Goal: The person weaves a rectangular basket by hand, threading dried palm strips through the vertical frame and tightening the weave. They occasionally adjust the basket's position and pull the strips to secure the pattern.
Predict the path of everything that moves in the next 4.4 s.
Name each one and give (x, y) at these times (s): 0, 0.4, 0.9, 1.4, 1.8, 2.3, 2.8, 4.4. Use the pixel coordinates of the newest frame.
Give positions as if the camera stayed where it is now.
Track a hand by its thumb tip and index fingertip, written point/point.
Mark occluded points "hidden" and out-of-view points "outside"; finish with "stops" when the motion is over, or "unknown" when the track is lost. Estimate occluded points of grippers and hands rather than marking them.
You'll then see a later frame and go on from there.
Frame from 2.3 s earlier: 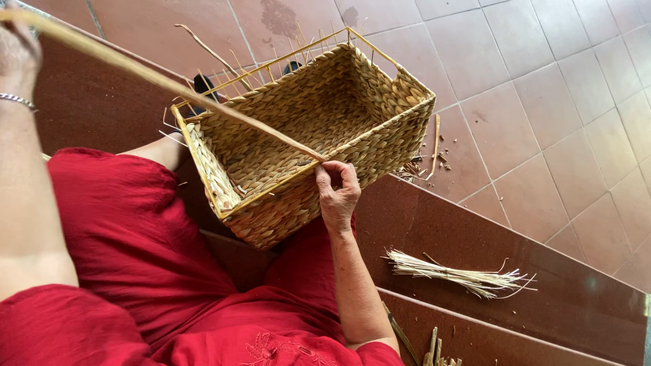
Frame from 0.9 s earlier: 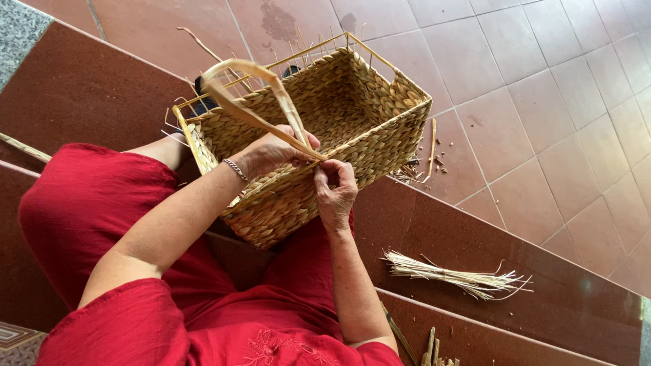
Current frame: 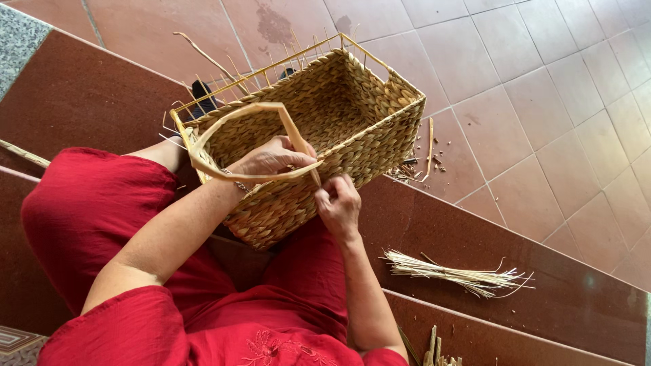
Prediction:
long dried palm strip: (214, 128) (319, 184) (363, 257) (350, 255) (348, 263) (349, 247) (303, 212) hidden
left hand: (315, 161)/(317, 157) (313, 163)/(317, 157) (310, 164)/(315, 157) (324, 165)/(309, 164) (302, 169)/(305, 166) (305, 167)/(307, 163) (308, 150)/(307, 161) unknown
right hand: (325, 190)/(327, 192) (368, 267)/(373, 273) (416, 330)/(418, 334) (351, 226)/(351, 215) (325, 214)/(327, 217) (344, 223)/(340, 234) (326, 168)/(319, 152) (323, 182)/(318, 167)

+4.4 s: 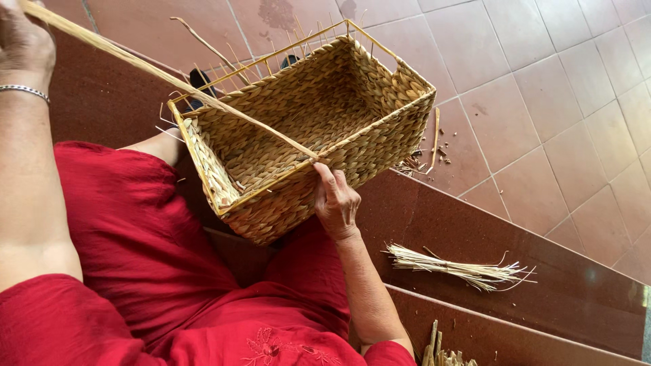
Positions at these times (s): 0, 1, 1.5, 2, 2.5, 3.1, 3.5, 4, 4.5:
long dried palm strip: hidden (221, 102) (222, 105) (224, 107) (225, 108) (342, 212) (359, 252) (348, 246) (347, 265)
right hand: (326, 176)/(321, 160) (321, 177)/(322, 162) (314, 169)/(320, 160) (314, 166)/(319, 159) (315, 163)/(316, 165) (388, 286)/(388, 292) (397, 330)/(401, 336) (342, 202)/(338, 193) (302, 203)/(309, 211)

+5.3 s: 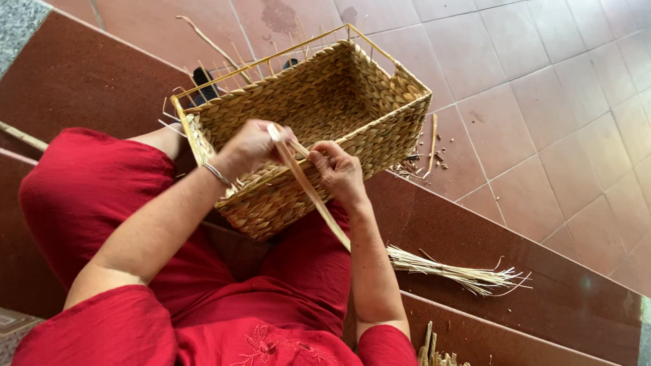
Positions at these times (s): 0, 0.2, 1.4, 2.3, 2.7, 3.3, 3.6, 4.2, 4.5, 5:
long dried palm strip: (295, 168) (253, 120) (177, 86) (230, 97) (230, 96) (237, 175) (320, 192) (341, 246) (332, 228) (318, 233)
left hand: (294, 127)/(295, 139) (260, 97)/(264, 106) outside/(83, 8) (306, 155)/(305, 144) (307, 154)/(311, 146) (311, 157)/(310, 158) (308, 160)/(307, 160) stops
right hand: (312, 153)/(311, 150) (311, 152)/(310, 151) (320, 180)/(312, 165) (318, 181)/(314, 163) (306, 173)/(312, 161) (338, 216)/(338, 219) (370, 273)/(372, 278) (392, 309)/(395, 298) (334, 220)/(337, 205) (306, 217)/(311, 224)

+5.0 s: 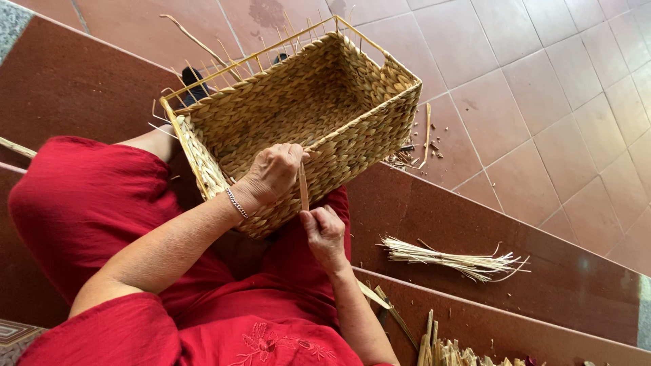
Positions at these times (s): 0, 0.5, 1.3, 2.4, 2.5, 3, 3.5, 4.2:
long dried palm strip: (315, 228) (293, 210) (199, 87) (199, 91) (188, 78) (217, 85) (236, 76) (237, 90)
left hand: (304, 154)/(298, 155) (298, 159)/(290, 162) (183, 54)/(191, 58) (99, 34)/(103, 50) (120, 31)/(139, 54) (293, 153)/(290, 142) (302, 155)/(301, 145) (298, 152)/(301, 149)
right hand: (303, 213)/(308, 220) (304, 212)/(305, 223) (305, 166)/(315, 143) (317, 175)/(309, 158) (317, 175)/(308, 158) (314, 177)/(307, 160) (302, 174)/(304, 159) (301, 164)/(303, 161)

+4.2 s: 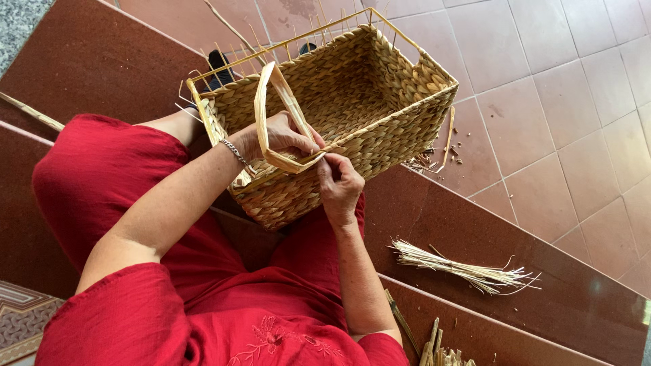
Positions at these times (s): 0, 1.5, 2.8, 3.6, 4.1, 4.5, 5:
rectangular woven basket: (322, 118) (317, 119) (310, 104) stops
long dried palm strip: (264, 77) (330, 218) (353, 172) (342, 171) (330, 164) (270, 98) (218, 68)
left hand: (321, 146)/(323, 144) (317, 160)/(312, 156) (334, 121)/(336, 123) (337, 129)/(328, 128) (335, 129)/(330, 134) (285, 88)/(293, 95) (159, 10)/outside
right hand: (321, 158)/(324, 156) (315, 194)/(318, 199) (353, 127)/(364, 120) (339, 171)/(334, 182) (342, 151)/(325, 166) (337, 129)/(333, 127) (339, 134)/(354, 102)

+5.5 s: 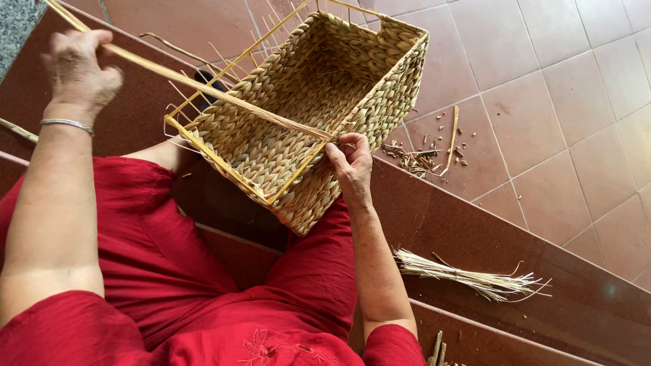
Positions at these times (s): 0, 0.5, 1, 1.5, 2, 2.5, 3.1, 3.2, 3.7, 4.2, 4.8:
long dried palm strip: (188, 82) (231, 71) (252, 64) (276, 71) (328, 161) (365, 217) (342, 182) (335, 189) (333, 203) (331, 168) (236, 88)
left hand: (117, 46)/(114, 31) (271, 94)/(280, 103) (319, 136)/(314, 118) (327, 137)/(325, 127) (323, 140)/(328, 133) (320, 144)/(324, 136) (325, 143)/(321, 142) (324, 145)/(316, 149) (324, 150)/(317, 153) (321, 136)/(317, 142) (243, 58)/(242, 61)
right hand: (331, 146)/(341, 138) (330, 149)/(343, 140) (326, 149)/(332, 145) (325, 152)/(329, 144) (363, 196)/(361, 197) (404, 276)/(410, 286) (339, 178)/(338, 177) (331, 187)/(335, 196) (330, 198)/(329, 210) (342, 156)/(335, 153) (332, 150)/(324, 134)

